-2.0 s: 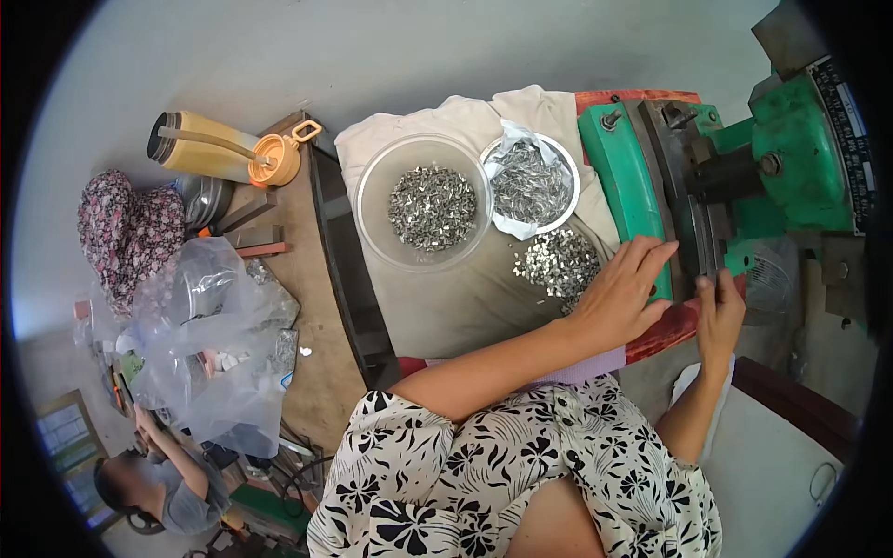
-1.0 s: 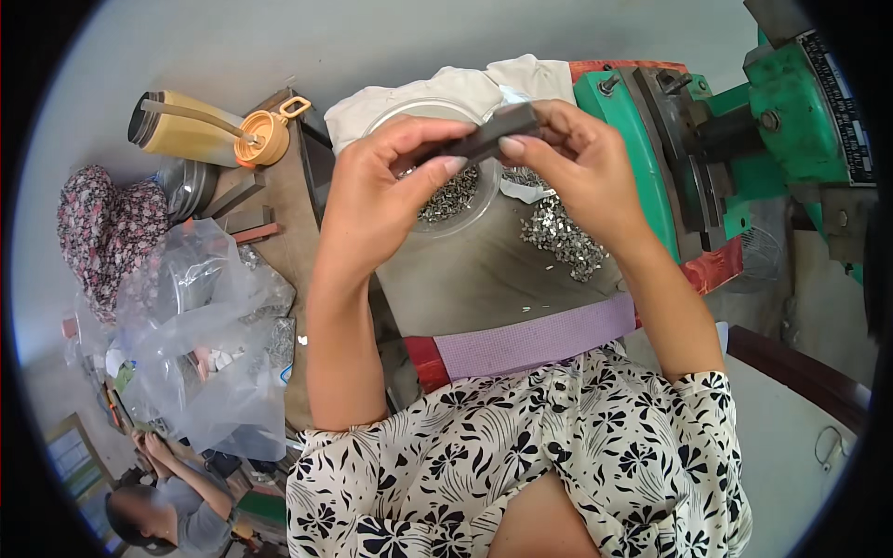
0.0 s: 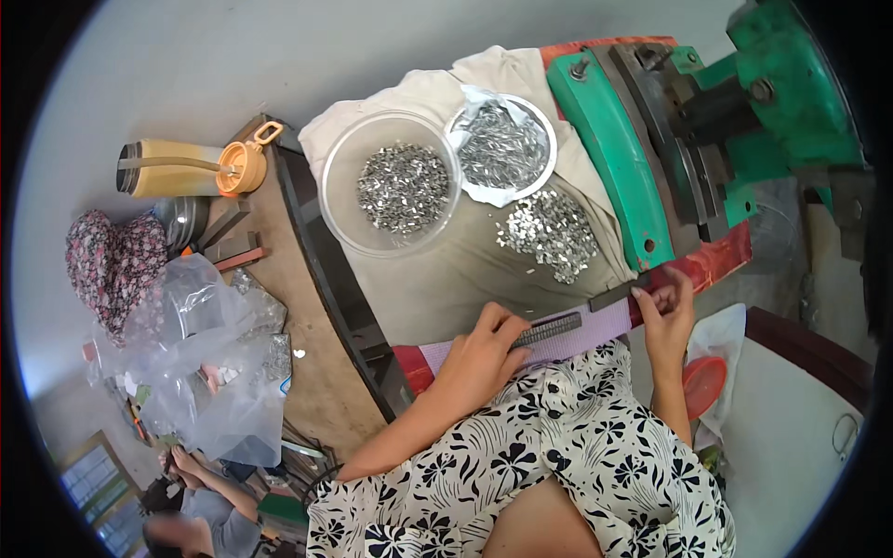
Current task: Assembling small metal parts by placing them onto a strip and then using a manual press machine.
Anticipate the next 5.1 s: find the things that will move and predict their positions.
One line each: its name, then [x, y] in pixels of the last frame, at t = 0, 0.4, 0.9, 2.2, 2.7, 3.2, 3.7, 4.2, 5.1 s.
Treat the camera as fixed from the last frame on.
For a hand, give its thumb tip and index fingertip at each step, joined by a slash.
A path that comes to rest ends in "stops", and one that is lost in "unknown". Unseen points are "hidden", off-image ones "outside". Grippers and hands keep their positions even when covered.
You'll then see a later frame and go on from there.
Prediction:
slotted metal jig strip: [541, 331] [530, 328] [526, 331] [537, 328] [537, 328] [537, 328] [537, 328] [537, 328] [515, 334]
flat dark metal cover bar: [622, 290] [597, 291] stops
left hand: [526, 352]/[523, 330] [481, 326]/[478, 318] [501, 321]/[499, 315] [505, 259]/[505, 236] [504, 262]/[498, 256] [492, 285]/[491, 274] [487, 286]/[489, 276] [492, 280]/[493, 274] [501, 345]/[500, 336]
right hand: [638, 291]/[659, 271] [551, 317]/[549, 305] [540, 316]/[543, 305] [554, 294]/[558, 283] [548, 276]/[548, 268] [533, 191]/[533, 180] [523, 251]/[527, 243] [546, 258]/[545, 245] [529, 340]/[525, 329]

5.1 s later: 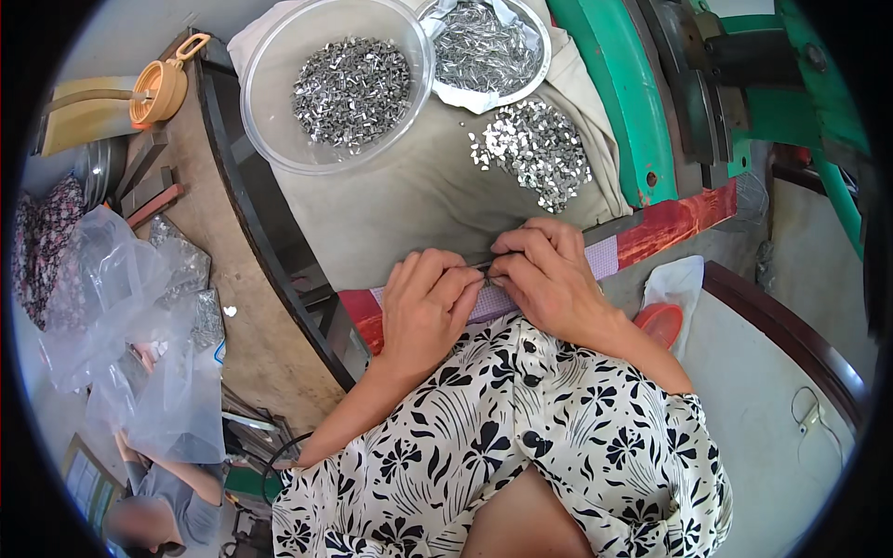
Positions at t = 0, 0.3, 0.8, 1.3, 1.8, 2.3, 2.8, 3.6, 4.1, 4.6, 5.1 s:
slotted metal jig strip: [488, 276] [490, 277] [483, 277] [514, 270] [516, 271] [493, 275] [517, 268] [517, 268] [517, 268] [503, 272] [516, 270]
left hand: [470, 288]/[470, 278] [469, 293]/[468, 282] [471, 296]/[469, 279] [474, 292]/[474, 280] [480, 294]/[475, 279] [473, 293]/[467, 272] [463, 172]/[460, 158] [461, 174]/[461, 165] [457, 199]/[456, 192] [454, 204]/[453, 197] [461, 220]/[456, 212]
right hand: [503, 283]/[500, 270] [508, 286]/[505, 274] [497, 284]/[494, 275] [493, 176]/[490, 167] [494, 191]/[497, 180] [507, 285]/[507, 276] [517, 218]/[510, 201] [525, 190]/[519, 174] [487, 166]/[491, 155] [520, 282]/[522, 270] [529, 210]/[528, 197]

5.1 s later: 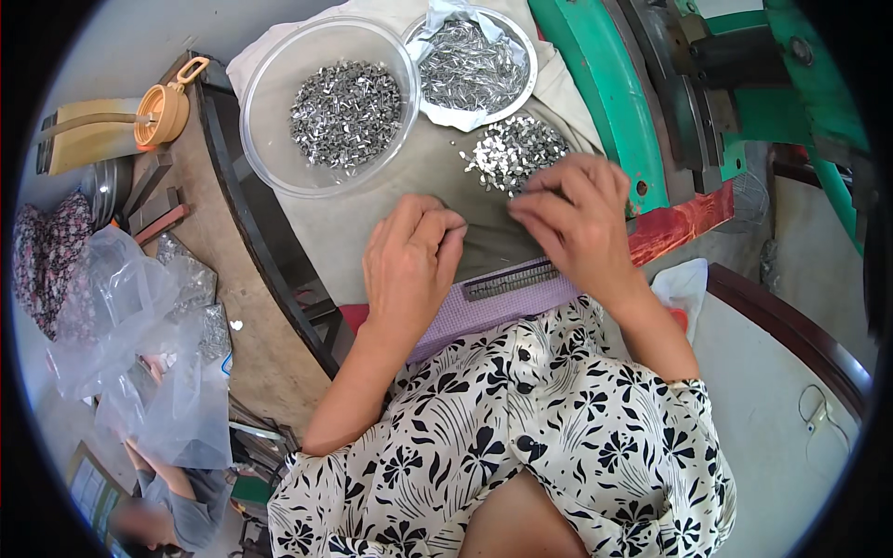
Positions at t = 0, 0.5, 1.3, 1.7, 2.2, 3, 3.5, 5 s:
slotted metal jig strip: [511, 282] [516, 279] [515, 279] [518, 278] [511, 280] [511, 280] [511, 280] [530, 272]
left hand: [456, 234]/[451, 227] [484, 294]/[486, 285] [492, 294]/[491, 285] [494, 297]/[493, 284] [470, 220]/[466, 210] [448, 235]/[456, 215] [441, 226]/[450, 210] [514, 283]/[516, 276]
right hand: [522, 222]/[520, 210] [494, 197]/[495, 188] [529, 243]/[526, 232] [497, 191]/[491, 177] [541, 226]/[537, 213] [524, 215]/[515, 202] [513, 209]/[510, 196] [543, 280]/[541, 270]

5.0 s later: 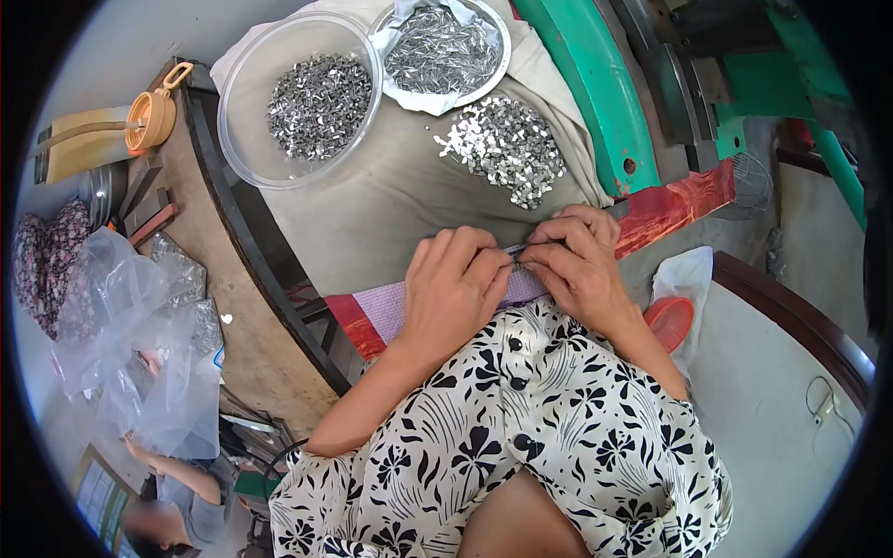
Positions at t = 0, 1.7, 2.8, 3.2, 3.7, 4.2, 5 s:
slotted metal jig strip: [515, 259] [503, 264] [491, 269] stops
left hand: [499, 271]/[499, 263] [471, 285]/[471, 274] [467, 280]/[465, 266] [471, 195]/[471, 177] [456, 225]/[452, 213] [431, 246]/[428, 230] [449, 236]/[446, 226]
right hand: [531, 268]/[527, 257] [526, 218]/[521, 209] [516, 252]/[511, 237] [515, 209]/[507, 192] [532, 212]/[527, 197] [497, 228]/[493, 214] [494, 223]/[498, 214]

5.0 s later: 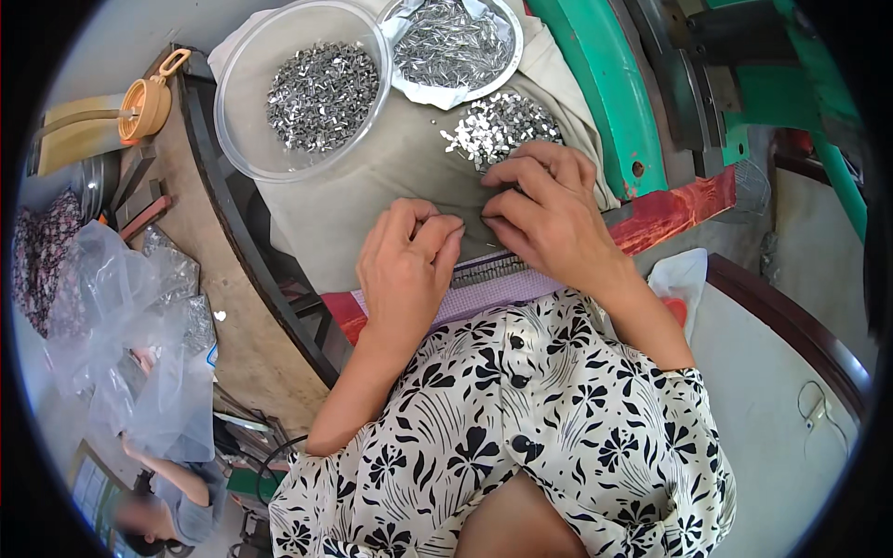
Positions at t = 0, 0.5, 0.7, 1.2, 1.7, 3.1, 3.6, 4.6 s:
slotted metal jig strip: [491, 269] [491, 269] [491, 269] [502, 266] [524, 259] [518, 260] [525, 260] [505, 264]
left hand: [451, 234]/[449, 224] [451, 237]/[446, 229] [449, 244]/[444, 236] [449, 257]/[446, 245] [505, 277]/[509, 267] [488, 276]/[492, 260] [504, 279]/[511, 265] [477, 230]/[471, 218]
right hand: [498, 221]/[503, 212] [535, 271]/[535, 261] [537, 272]/[535, 265] [531, 224]/[528, 207] [518, 204]/[520, 195] [560, 258]/[567, 245] [542, 271]/[545, 257] [544, 226]/[540, 214]

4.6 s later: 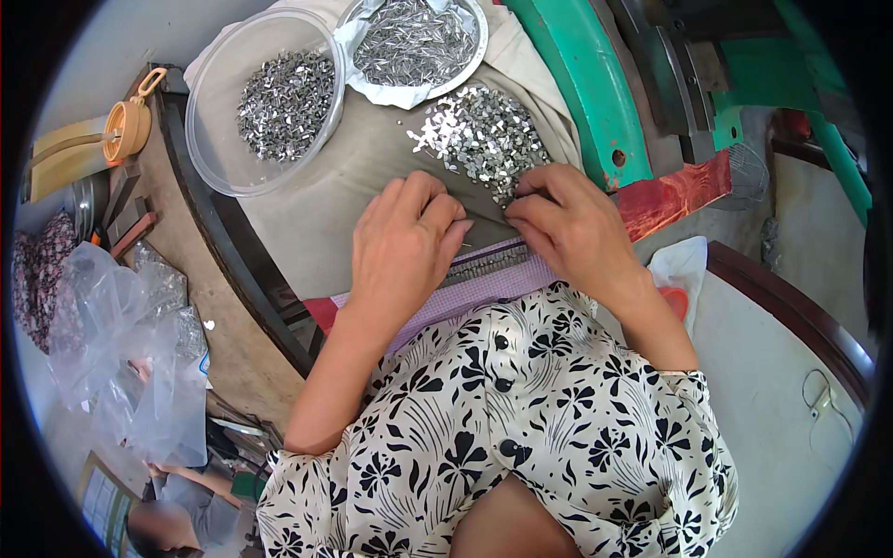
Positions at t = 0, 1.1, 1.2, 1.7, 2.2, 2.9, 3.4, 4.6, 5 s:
left hand: [455, 229]/[448, 217] [481, 281]/[468, 251] [468, 286]/[451, 252] [445, 297]/[440, 272] [463, 284]/[464, 272] [475, 278]/[476, 270] [457, 295]/[444, 275] [449, 299]/[446, 279] [459, 293]/[457, 276]
right hand: [525, 221]/[519, 209] [528, 221]/[532, 209] [525, 220]/[529, 208] [511, 220]/[509, 208] [513, 274]/[514, 261] [517, 276]/[513, 263] [490, 254]/[476, 244] [500, 184]/[506, 174] [462, 115]/[464, 107]

